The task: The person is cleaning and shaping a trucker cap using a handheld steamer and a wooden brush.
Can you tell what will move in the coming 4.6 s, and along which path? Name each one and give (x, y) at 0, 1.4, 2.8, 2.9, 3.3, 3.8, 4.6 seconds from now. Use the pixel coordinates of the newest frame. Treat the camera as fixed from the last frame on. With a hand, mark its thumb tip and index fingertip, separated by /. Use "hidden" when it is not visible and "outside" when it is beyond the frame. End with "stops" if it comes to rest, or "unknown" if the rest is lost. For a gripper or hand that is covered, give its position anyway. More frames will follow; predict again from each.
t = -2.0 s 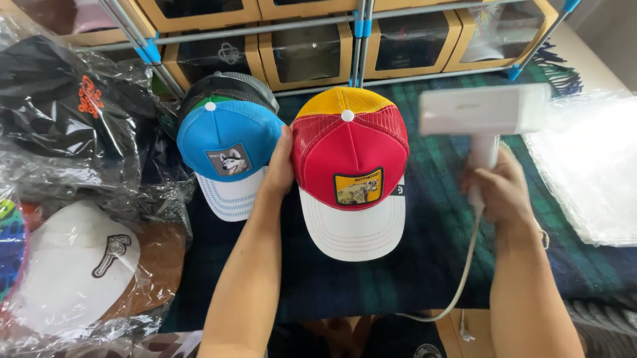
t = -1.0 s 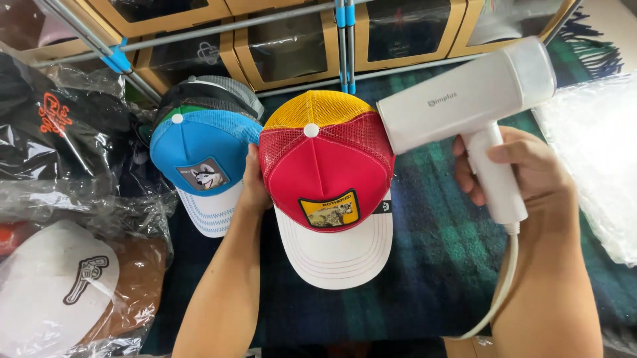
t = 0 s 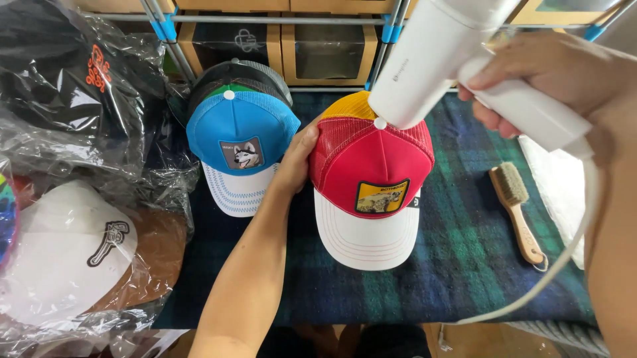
white handheld steamer: (448, 45) (504, 119) (411, 273) (388, 269) (302, 244) (454, 259) (480, 211)
red, yellow and white trucker cap: (372, 177) (367, 174) (360, 163) (362, 164) stops
left hand: (317, 128)/(341, 110) (332, 159)/(329, 104) (327, 148)/(323, 97) (330, 149)/(326, 98) (330, 148)/(328, 96) (329, 146)/(328, 97) (325, 146)/(327, 97)
right hand: (472, 82)/(471, 105) (521, 152)/(494, 160) (391, 319)/(386, 317) (365, 317)/(367, 306) (307, 291)/(332, 272) (441, 296)/(427, 286) (482, 243)/(454, 237)

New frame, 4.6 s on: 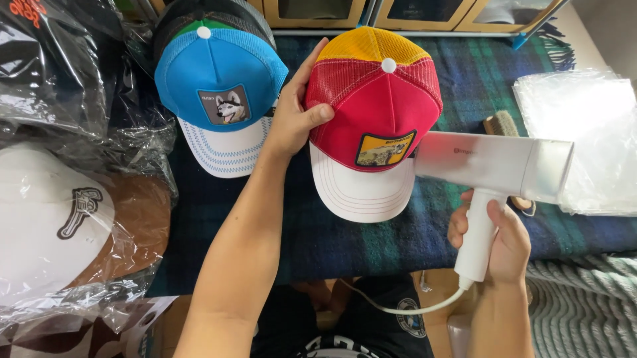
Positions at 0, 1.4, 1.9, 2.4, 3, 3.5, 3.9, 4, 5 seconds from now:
white handheld steamer: (493, 172) (523, 126) (404, 113) (304, 193) (317, 96) (250, 110) (362, 17) (369, 11) (522, 6)
red, yellow and white trucker cap: (374, 123) (372, 125) (353, 127) (378, 125) (382, 128) (387, 124) (378, 132) stops
left hand: (330, 104)/(326, 44) (336, 104)/(329, 44) (324, 87)/(324, 44) (276, 64)/(332, 46) (276, 71)/(326, 47) (272, 60)/(303, 40) (260, 68)/(337, 54) (262, 68)/(335, 54) (269, 69)/(332, 52)
right hand: (494, 205)/(462, 200) (494, 187)/(469, 166) (396, 199)/(391, 182) (321, 250)/(340, 212) (335, 175)/(369, 178) (250, 164)/(298, 164) (374, 14)/(384, 65) outside/(392, 29) (574, 5)/(511, 47)

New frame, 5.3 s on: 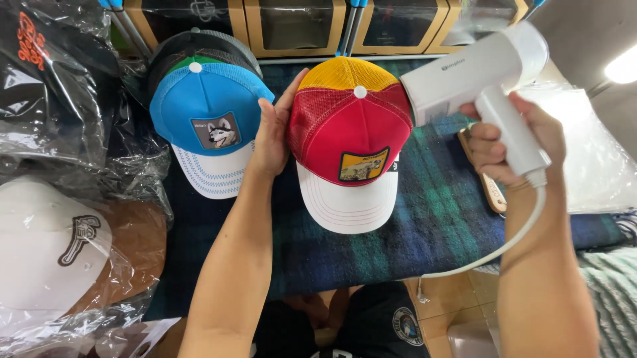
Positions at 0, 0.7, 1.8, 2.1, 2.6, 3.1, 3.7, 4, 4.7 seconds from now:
white handheld steamer: (480, 78) (489, 87) (477, 119) (476, 165) (447, 208) (453, 204) (446, 222) (367, 246) (408, 235)
left hand: (264, 101)/(304, 72) (311, 150)/(303, 71) (309, 132)/(304, 73) (312, 128)/(307, 72) stops
right hand: (510, 98)/(464, 111) (520, 125)/(460, 120) (480, 171)/(439, 157) (488, 200)/(443, 186) (463, 245)/(423, 233) (462, 238)/(428, 227) (443, 261)/(423, 256) (359, 283)/(350, 285) (405, 277)/(393, 291)

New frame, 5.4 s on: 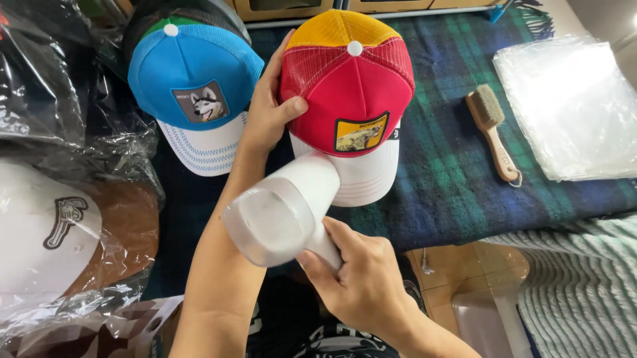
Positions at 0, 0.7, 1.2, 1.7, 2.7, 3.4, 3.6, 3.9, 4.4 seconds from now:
white handheld steamer: (287, 211) (457, 175) (474, 156) (485, 116) (490, 22) (489, 60) (492, 1) outside (453, 16)
right hand: (305, 255)/(314, 237) (464, 208)/(433, 199) (459, 200)/(436, 183) (457, 168)/(439, 153) (497, 67)/(459, 88) (518, 73)/(472, 98) (533, 19)/(472, 60) outside (479, 20)/(445, 53)

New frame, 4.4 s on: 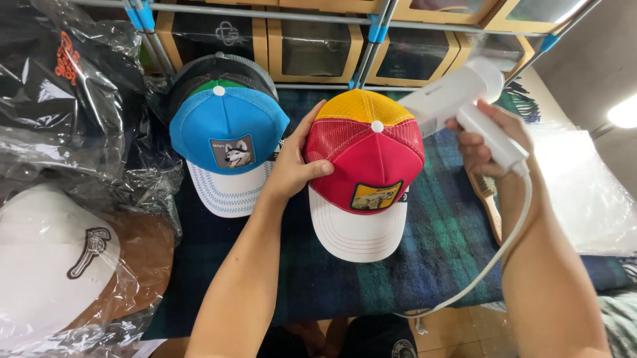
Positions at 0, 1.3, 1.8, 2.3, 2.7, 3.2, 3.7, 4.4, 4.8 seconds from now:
white handheld steamer: (458, 97) hidden hidden (386, 27) (467, 74) (479, 181) (456, 239) (412, 270) (286, 236)
left hand: (334, 162)/(326, 106) (349, 172)/(329, 106) (350, 170)/(332, 106) (346, 169)/(331, 102) (309, 139)/(328, 104) (313, 137)/(326, 103) (305, 132)/(323, 103) (295, 126)/(319, 101) (264, 118)/(324, 100)

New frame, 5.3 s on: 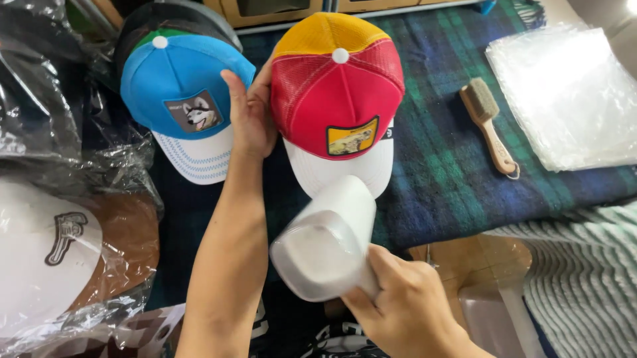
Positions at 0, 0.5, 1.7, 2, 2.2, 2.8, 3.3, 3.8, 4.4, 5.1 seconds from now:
white handheld steamer: (326, 239) (377, 236) (349, 245) (417, 207) (443, 190) (373, 230) (428, 205) (454, 174) (343, 232) (277, 212)
left hand: (227, 77)/(288, 46) (271, 86)/(297, 58) (291, 93)/(287, 51) (291, 93)/(287, 48) (292, 91)/(288, 46) (288, 91)/(281, 46) (288, 88)/(279, 43) (292, 84)/(282, 40) (294, 86)/(281, 43) (289, 89)/(282, 43)
right hand: (344, 289)/(369, 274) (391, 273)/(391, 268) (367, 279)/(374, 280) (410, 247)/(406, 263) (430, 227)/(423, 244) (376, 264)/(380, 250) (429, 245)/(412, 240) (454, 206)/(431, 205) (352, 273)/(356, 261) (293, 252)/(319, 239)

